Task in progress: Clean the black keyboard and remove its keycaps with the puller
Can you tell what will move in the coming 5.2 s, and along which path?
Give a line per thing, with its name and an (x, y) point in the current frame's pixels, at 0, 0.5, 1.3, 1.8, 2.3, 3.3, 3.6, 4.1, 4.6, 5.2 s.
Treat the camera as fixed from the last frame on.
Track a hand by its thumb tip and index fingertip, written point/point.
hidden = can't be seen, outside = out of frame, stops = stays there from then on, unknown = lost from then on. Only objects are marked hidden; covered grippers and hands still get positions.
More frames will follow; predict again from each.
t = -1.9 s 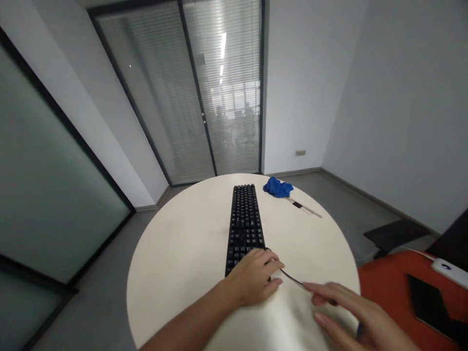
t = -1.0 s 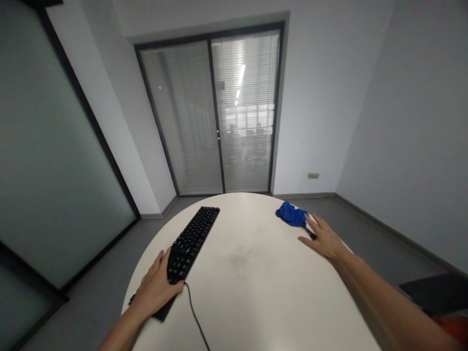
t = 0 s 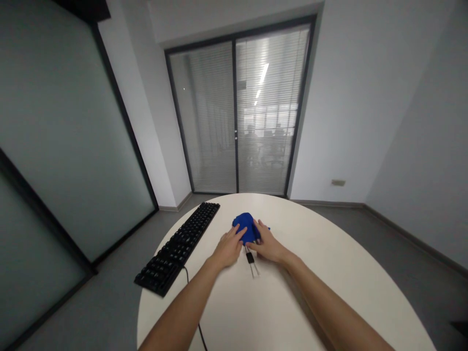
blue cloth: (247, 228) (252, 220) (237, 220) (236, 218) (228, 219) stops
wire keycap puller with black handle: (250, 257) (246, 252) (222, 264) (215, 256) (209, 250) stops
thin cleaning brush: hidden (261, 261) (232, 264) (224, 258) (217, 253) stops
left hand: (241, 242)/(247, 228) (243, 224)/(244, 222) (237, 244)/(241, 233) (240, 232)/(243, 224) (255, 247)/(252, 235) (255, 251)/(252, 239) unknown
right hand: (245, 245)/(252, 220) (251, 247)/(249, 244) (270, 247)/(267, 243) (268, 245)/(265, 242) (267, 243)/(269, 232) (267, 253)/(269, 237) unknown

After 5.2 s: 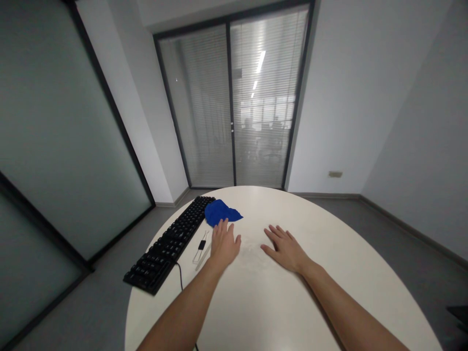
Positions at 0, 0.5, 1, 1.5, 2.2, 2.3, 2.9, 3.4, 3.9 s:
blue cloth: (222, 213) (222, 213) (222, 212) (225, 213) (225, 215) (225, 215) (225, 215) (228, 213) (223, 196)
crumpled white wipe: hidden hidden (228, 222) (229, 223) (253, 244) (253, 245) (249, 244) stops
left hand: (238, 236)/(233, 225) (227, 226)/(220, 217) (220, 222)/(216, 211) (227, 224)/(228, 222) (250, 236)/(253, 231) (251, 237)/(252, 228) (232, 226)/(228, 219) (227, 213)/(219, 202) (217, 199)/(218, 189)

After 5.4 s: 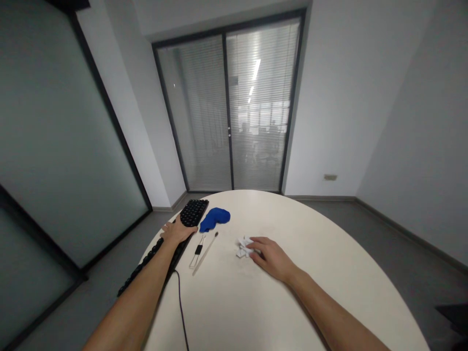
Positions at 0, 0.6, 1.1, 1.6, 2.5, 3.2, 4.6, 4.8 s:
black keyboard: (169, 244) (240, 260) (255, 270) (258, 270) (270, 277) (279, 283) (317, 281) (313, 275)
crumpled white wipe: (244, 248) (277, 237) (280, 232) (289, 235) (286, 235) (278, 241) (275, 242) (271, 241)
left hand: (197, 227)/(179, 217) (264, 244)/(235, 213) (282, 267)/(254, 230) (271, 296)/(250, 243) (273, 286)/(264, 257) (244, 273)/(259, 253) (242, 271)/(245, 241) (236, 266)/(237, 239)
right hand: (253, 254)/(246, 248) (283, 238)/(283, 239) (289, 236)/(284, 232) (297, 237)/(296, 234) (289, 237)/(283, 233) (278, 241)/(276, 248) (273, 293)/(265, 244) (276, 290)/(262, 243)

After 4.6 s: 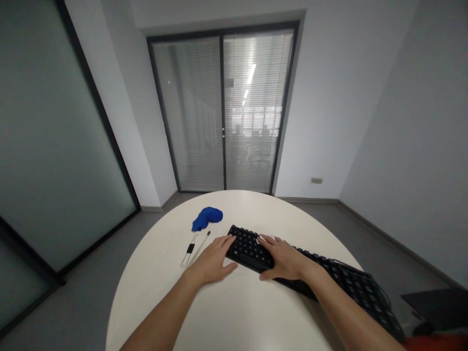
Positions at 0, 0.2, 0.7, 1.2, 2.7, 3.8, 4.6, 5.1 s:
black keyboard: (301, 270) (298, 265) (293, 260) (293, 259) (290, 254) (275, 237) (276, 238) (275, 258)
thin cleaning brush: (198, 251) (198, 251) (190, 244) (181, 237) (178, 244) stops
crumpled white wipe: (265, 238) (262, 237) (261, 234) (263, 234) (273, 231) (279, 219) (275, 216) (266, 227)
left hand: (234, 264)/(237, 236) (229, 260)/(229, 235) (212, 244)/(213, 231) (178, 241)/(185, 233) (231, 259)/(237, 240) (224, 237)/(224, 242) (221, 224)/(222, 227) (218, 227)/(216, 233)
right hand: (263, 283)/(256, 239) (265, 280)/(253, 238) (265, 275)/(254, 237) (265, 273)/(254, 236) (271, 272)/(264, 232) (271, 230)/(272, 223) (267, 227)/(266, 222) (260, 232)/(261, 234)

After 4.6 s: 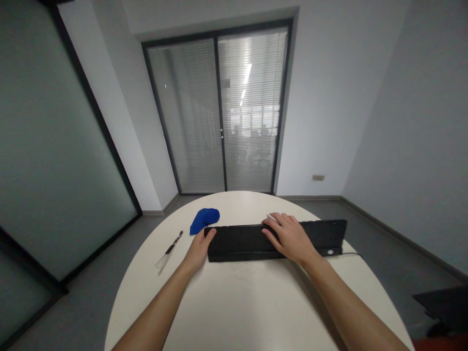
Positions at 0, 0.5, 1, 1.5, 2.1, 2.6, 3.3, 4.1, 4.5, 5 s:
black keyboard: (275, 241) (275, 262) (275, 264) (277, 266) (274, 266) (274, 265) (261, 258) (254, 255) (250, 255) (250, 255)
crumpled white wipe: (271, 217) (262, 229) (261, 233) (263, 237) (272, 235) stops
left hand: (216, 228)/(218, 231) (214, 231)/(213, 237) (215, 238)/(207, 243) (235, 252)/(234, 232) (258, 282)/(256, 254) (240, 263)/(242, 246) (224, 254)/(222, 237) (221, 252)/(219, 236) (221, 252)/(221, 237) unknown
right hand: (265, 229)/(264, 224) (258, 235)/(259, 237) (258, 238)/(259, 241) (266, 240)/(260, 239) (273, 238)/(268, 226) (249, 258)/(248, 237) (236, 270)/(236, 243) (263, 261)/(267, 238) (267, 259)/(276, 239) (268, 252)/(275, 234)

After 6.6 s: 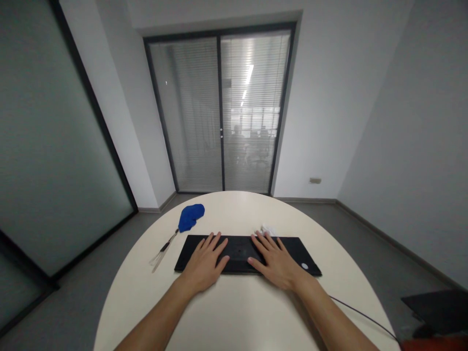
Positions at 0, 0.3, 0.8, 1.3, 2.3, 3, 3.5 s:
black keyboard: (246, 254) (246, 254) (246, 254) (247, 256) (261, 262) (280, 253) (276, 247)
left hand: (229, 257)/(229, 240) (226, 257)/(224, 240) (216, 252)/(212, 237) (205, 244)/(197, 233) (208, 245)/(202, 226) (205, 236)/(206, 232) (198, 252)/(199, 249)
right hand: (248, 260)/(252, 237) (266, 253)/(271, 236) (272, 248)/(277, 234) (269, 242)/(270, 237) (266, 253)/(275, 240) (286, 249)/(293, 236) (282, 243)/(292, 234)

